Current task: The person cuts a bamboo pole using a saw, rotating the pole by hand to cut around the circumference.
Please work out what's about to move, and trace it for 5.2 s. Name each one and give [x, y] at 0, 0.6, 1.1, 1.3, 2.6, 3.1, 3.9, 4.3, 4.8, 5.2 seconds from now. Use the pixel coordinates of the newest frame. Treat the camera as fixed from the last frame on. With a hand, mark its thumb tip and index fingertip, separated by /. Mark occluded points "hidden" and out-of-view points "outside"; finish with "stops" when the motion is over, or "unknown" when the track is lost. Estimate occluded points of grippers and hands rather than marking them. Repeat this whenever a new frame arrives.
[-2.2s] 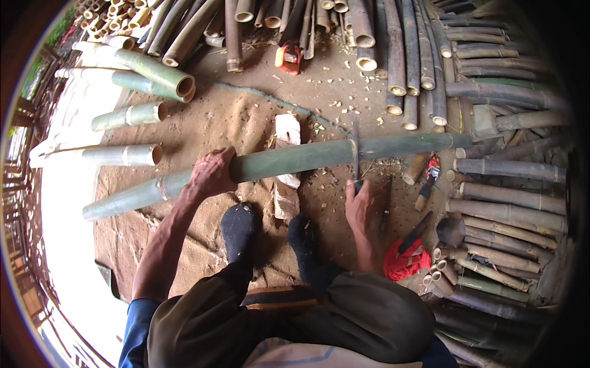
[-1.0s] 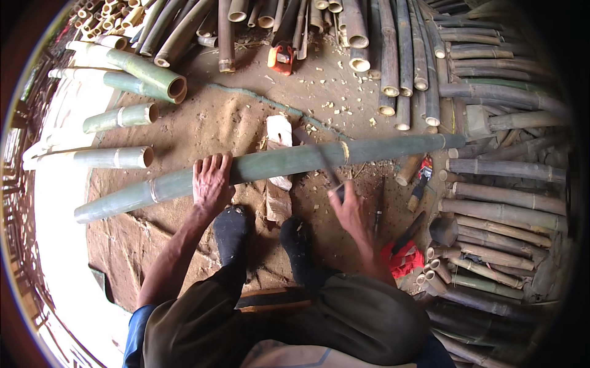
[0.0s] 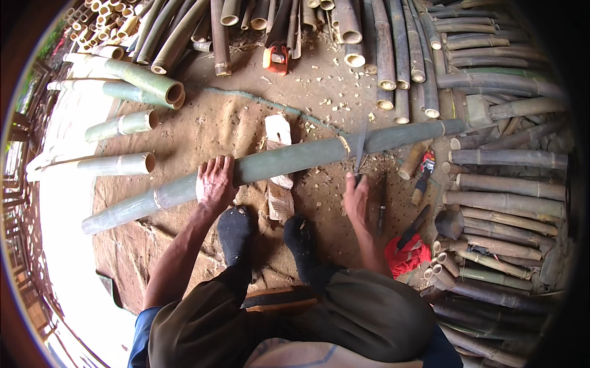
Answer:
long green bamboo pole: [272, 163] [271, 163] [288, 160] [290, 158] [312, 152] [313, 152] [307, 155] stops
large knife with dark handle: [360, 152] [343, 156] [361, 160] [350, 154] [293, 163] [297, 155] [315, 154] [278, 176] [270, 178] [324, 158]
left hand: [233, 183]/[232, 160] [231, 191]/[231, 168] [149, 220]/[145, 185] [136, 221]/[130, 199] [211, 181]/[204, 163] [213, 180]/[209, 172] [214, 191]/[210, 177] [216, 197]/[212, 179] [217, 197]/[216, 178] [211, 182]/[207, 171]
right hand: [342, 177]/[351, 179] [337, 175]/[348, 175] [340, 178]/[343, 173] [334, 168]/[332, 165] [297, 197]/[311, 188] [293, 191]/[308, 184] [298, 189]/[313, 185] [298, 189]/[313, 185] [297, 192]/[311, 187] [302, 186]/[316, 184]

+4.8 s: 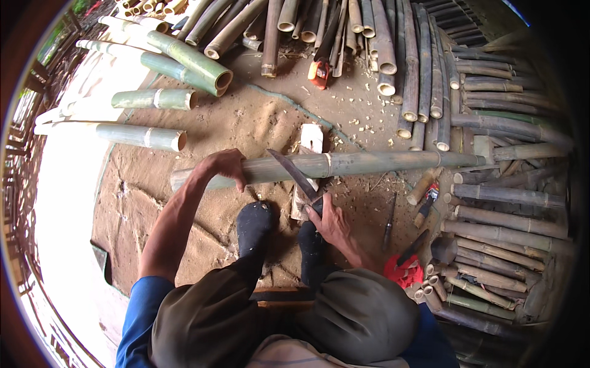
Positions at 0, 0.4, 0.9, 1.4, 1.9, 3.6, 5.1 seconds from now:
large knife with dark handle: [299, 180] [353, 173] [359, 175] [357, 177] [296, 179] [318, 179] [344, 172]
left hand: [245, 188]/[246, 169] [242, 172]/[241, 160] [239, 182]/[239, 167] [239, 187]/[243, 164] [238, 177]/[239, 164] [244, 175]/[244, 163] [238, 193]/[243, 181]
right hand: [322, 198]/[334, 196] [328, 194]/[339, 195] [329, 195]/[338, 198] [335, 192]/[340, 196] [315, 196]/[327, 195] [322, 204]/[332, 201] [324, 198]/[337, 196]

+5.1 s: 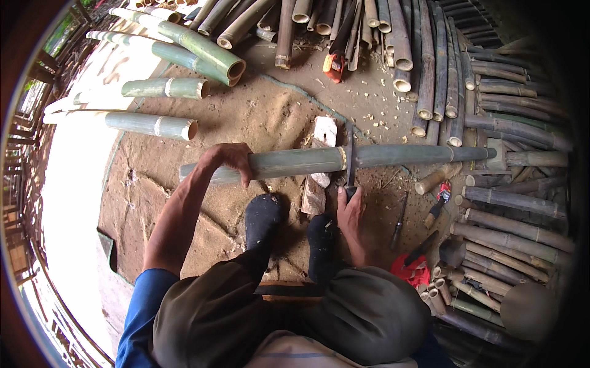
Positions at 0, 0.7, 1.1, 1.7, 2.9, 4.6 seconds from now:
long green bamboo pole: [341, 158] [346, 157] [338, 161] [399, 161] hidden [161, 108]
large knife with dark handle: [350, 166] [383, 207] stops
left hand: [243, 186]/[248, 174] [242, 182]/[242, 162] [236, 178]/[238, 160] [205, 178]/[201, 162] unknown
right hand: [331, 192]/[344, 190] [378, 204]/[380, 210] [385, 151]/[370, 148] [365, 165]/[360, 146] [444, 33]/[482, 18] [429, 193]/[448, 175]

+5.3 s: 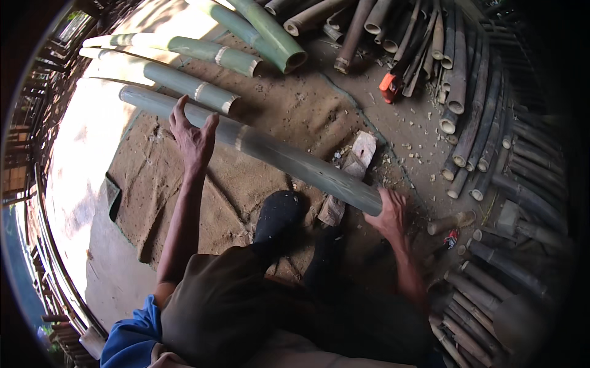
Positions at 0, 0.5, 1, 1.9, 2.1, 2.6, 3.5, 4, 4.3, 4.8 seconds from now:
long green bamboo pole: [249, 141] [256, 126] [243, 133] [237, 128] [235, 130] [235, 129] [235, 126] [235, 122] [231, 126] [238, 124]
large knife with dark handle: [392, 241] [392, 241] [404, 244] [373, 198] [368, 186] [376, 192] [380, 192] [371, 189] [379, 181] [370, 185]
left hand: [221, 119]/[194, 103] [290, 156]/[303, 135] [281, 162]/[293, 148] [262, 159]/[277, 144] [262, 160]/[277, 144] [263, 161]/[276, 144] [269, 153]/[281, 138] stops
right hand: [369, 211]/[379, 189] [385, 231]/[398, 235] [390, 251]/[399, 244] [375, 221]/[386, 215] [375, 218]/[387, 212] [378, 220]/[390, 211] [383, 217]/[395, 210] [381, 216]/[390, 211] [381, 214]/[394, 208] [376, 215]/[388, 209]

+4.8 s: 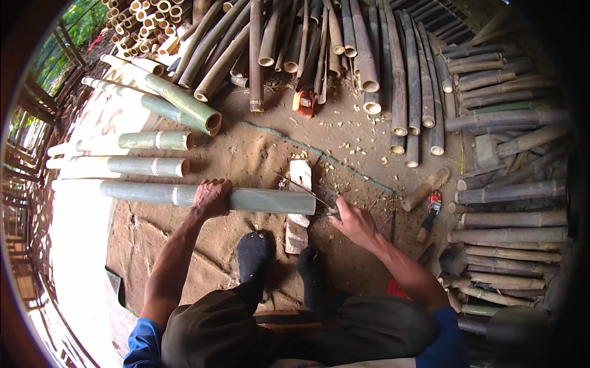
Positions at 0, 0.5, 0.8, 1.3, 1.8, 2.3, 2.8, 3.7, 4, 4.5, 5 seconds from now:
large knife with dark handle: [312, 196] [312, 194] [320, 201] [323, 198] [302, 186] [315, 199] [321, 197] [318, 191] [332, 196] [322, 190] [313, 191]
left hand: [223, 211]/[226, 193] [226, 205]/[228, 190] [226, 196]/[227, 187] [227, 215]/[228, 197] [226, 212]/[228, 196] [226, 203]/[227, 191] [230, 202]/[231, 192] [232, 206]/[234, 193] [233, 206]/[235, 191] [229, 203]/[229, 191] [227, 215]/[229, 197]
right hand: [331, 218]/[340, 208] [332, 212]/[340, 202] [331, 214]/[340, 205] [342, 214]/[348, 205] [328, 213]/[337, 202] [321, 211]/[329, 201] [335, 211]/[341, 201] [335, 210]/[343, 200] [341, 209]/[347, 201] [342, 213]/[348, 203] [337, 213]/[342, 202]

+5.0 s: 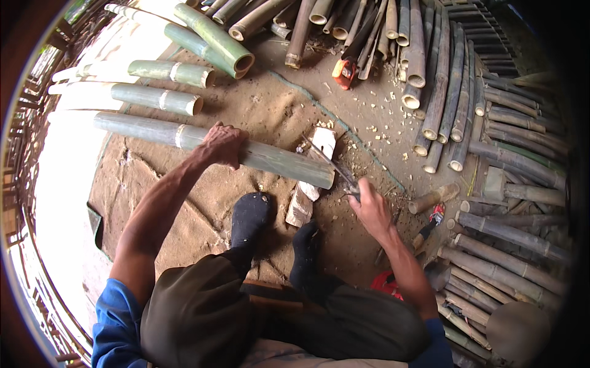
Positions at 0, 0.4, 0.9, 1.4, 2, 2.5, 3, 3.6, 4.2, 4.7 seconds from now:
large knife with dark handle: [336, 168] [343, 166] [344, 173] [333, 158] [347, 176] [339, 174] [335, 153] [344, 178] [324, 155] [339, 174]
left hand: [235, 167]/[242, 148] [241, 166]/[245, 149] [242, 161]/[246, 144] [239, 156]/[239, 146] [233, 169]/[239, 150] [236, 152]/[237, 144] [239, 149]/[236, 143] [231, 171]/[236, 150] [223, 171]/[229, 150] [230, 156]/[232, 147]

